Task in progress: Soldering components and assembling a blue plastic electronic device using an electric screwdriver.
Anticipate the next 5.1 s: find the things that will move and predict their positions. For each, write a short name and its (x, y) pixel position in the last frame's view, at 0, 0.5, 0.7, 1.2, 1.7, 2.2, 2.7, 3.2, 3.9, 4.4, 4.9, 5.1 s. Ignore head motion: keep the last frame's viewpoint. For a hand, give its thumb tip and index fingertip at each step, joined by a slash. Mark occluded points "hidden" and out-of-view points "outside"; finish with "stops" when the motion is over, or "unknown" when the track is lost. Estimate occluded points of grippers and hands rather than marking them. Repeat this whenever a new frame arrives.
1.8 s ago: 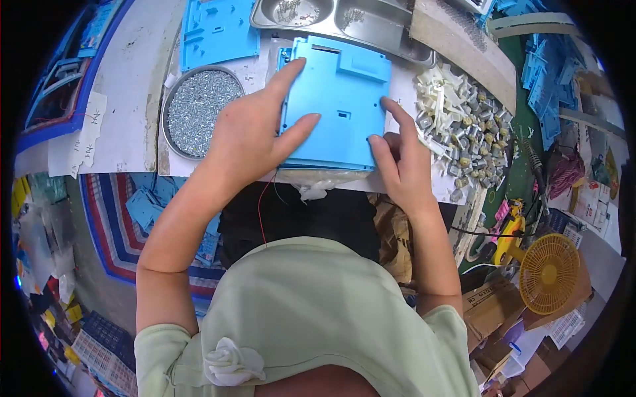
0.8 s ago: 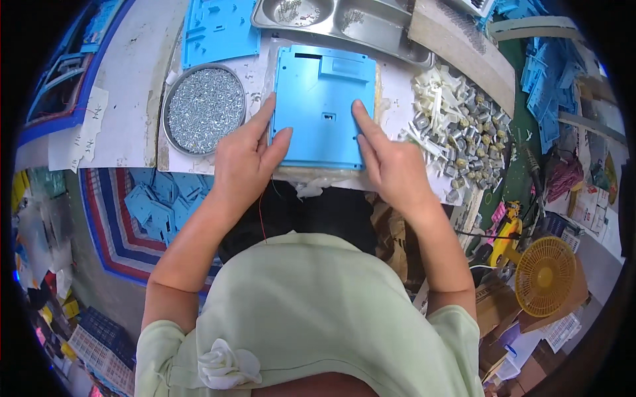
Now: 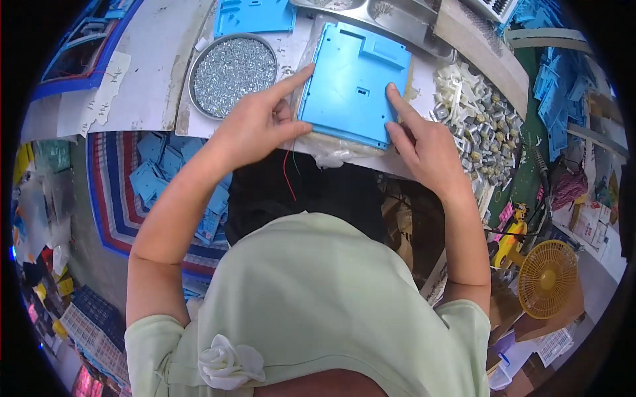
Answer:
blue plastic cover panel: (355, 84) (356, 85) (358, 88) (358, 86) (362, 86) (368, 67) (359, 67) (354, 83) stops
left hand: (301, 129)/(310, 67) (230, 84)/(223, 75) (290, 105)/(284, 80) (328, 130)/(347, 90) (327, 122)/(352, 86) (304, 147)/(299, 124) (280, 118)/(275, 97) (239, 89)/(234, 85) (234, 81)/(234, 82) (317, 45)/(309, 45) (333, 49)/(326, 44) (320, 46)/(314, 41)
right hand: (390, 128)/(390, 89) (393, 128)/(393, 92) (393, 128)/(395, 93) (405, 87)/(405, 88) (416, 80)/(420, 78) (326, 128)/(310, 100) (321, 127)/(302, 87) (293, 86)/(283, 68) (340, 26)/(341, 22) (407, 55)/(405, 54) (411, 38)/(406, 26) (345, 2)/outside

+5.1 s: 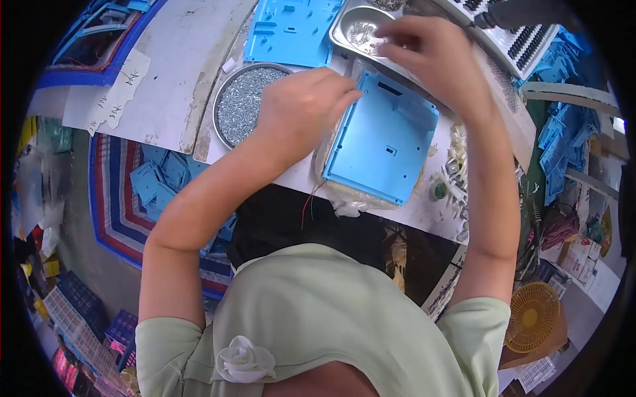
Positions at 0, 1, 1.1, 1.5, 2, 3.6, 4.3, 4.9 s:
gray electric screwdriver: (529, 12) hidden hidden hidden hidden (515, 60) (532, 138) (545, 166)
left hand: (353, 95)/(348, 88) (401, 177)/(399, 171) (398, 178)/(400, 172) (395, 195)/(393, 185) (401, 209)/(398, 209) (362, 169)/(370, 163) (366, 177)/(378, 166) (399, 154)/(414, 146)
right hand: (385, 51)/(380, 35) (454, 126)/(456, 119) (454, 154)/(458, 148) (420, 196)/(431, 191) (403, 212)/(417, 202) (546, 31)/outside (492, 175)/(503, 133) (539, 207)/(548, 162)

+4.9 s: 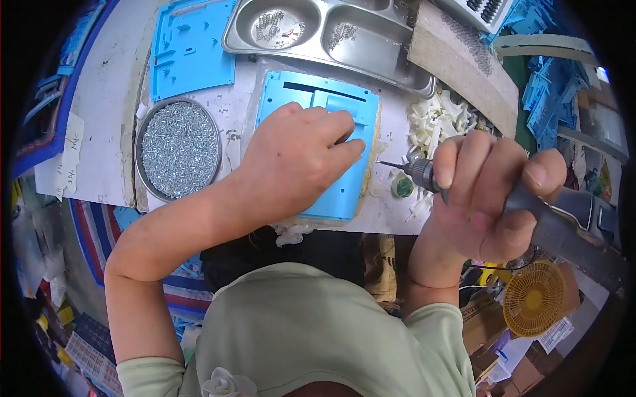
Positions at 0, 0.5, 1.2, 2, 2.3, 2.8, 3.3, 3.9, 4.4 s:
gray electric screwdriver: (537, 216) (531, 265) (499, 337) (366, 363) (458, 293) (469, 311) (459, 314) (451, 292) (482, 219)
left hand: (339, 160)/(355, 147) (335, 201)/(346, 186) (300, 224)/(288, 225) (266, 203)/(259, 189) (188, 142)/(182, 135) (194, 111)/(192, 112) (293, 179)/(290, 169) (304, 188)/(300, 186) (305, 191)/(307, 183)
right hand: (523, 246)/(543, 175) (509, 329)/(555, 253) (489, 383)/(536, 335) (340, 376)/(359, 306) (423, 332)/(459, 211) (407, 298)/(442, 257) (373, 284)/(406, 257) (341, 250)/(371, 227) (367, 182)/(400, 163)

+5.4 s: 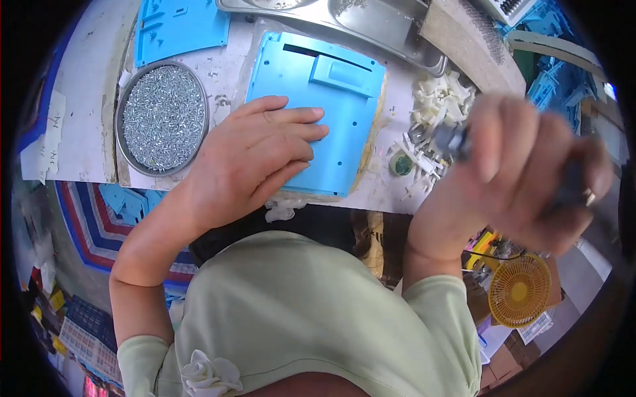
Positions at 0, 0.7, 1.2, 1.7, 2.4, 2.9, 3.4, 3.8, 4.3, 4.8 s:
gray electric screwdriver: (552, 181) (510, 311) (549, 280) outside hidden hidden outside outside outside (279, 288)
left hand: (298, 162)/(300, 156) (311, 166)/(316, 158) (273, 140)/(274, 135) (286, 154)/(278, 149) (275, 69)/(253, 73) (252, 89)/(237, 83) (283, 142)/(278, 138) (280, 139)/(281, 131) (264, 167)/(257, 153) (173, 109)/(163, 103)
right hand: (561, 227)/(577, 173) (465, 362)/(514, 314) (530, 265)/(571, 203) outside unknown

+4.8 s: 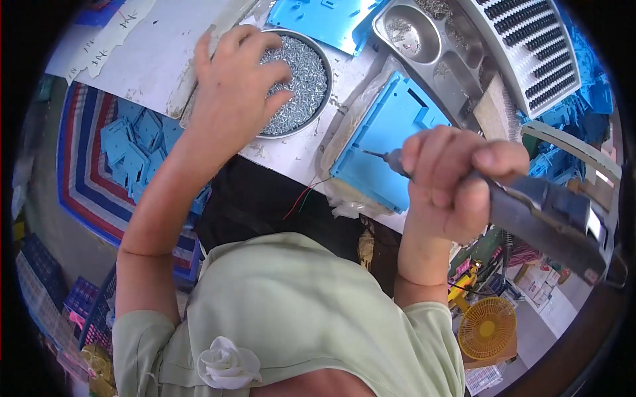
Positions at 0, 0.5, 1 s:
gray electric screwdriver: (512, 206) (477, 195) (503, 243)
left hand: (287, 81)/(282, 71) (303, 111)/(306, 100) (340, 163)/(345, 147)
right hand: (475, 211)/(489, 158) (370, 152)/(405, 133) (478, 250)/(489, 192)

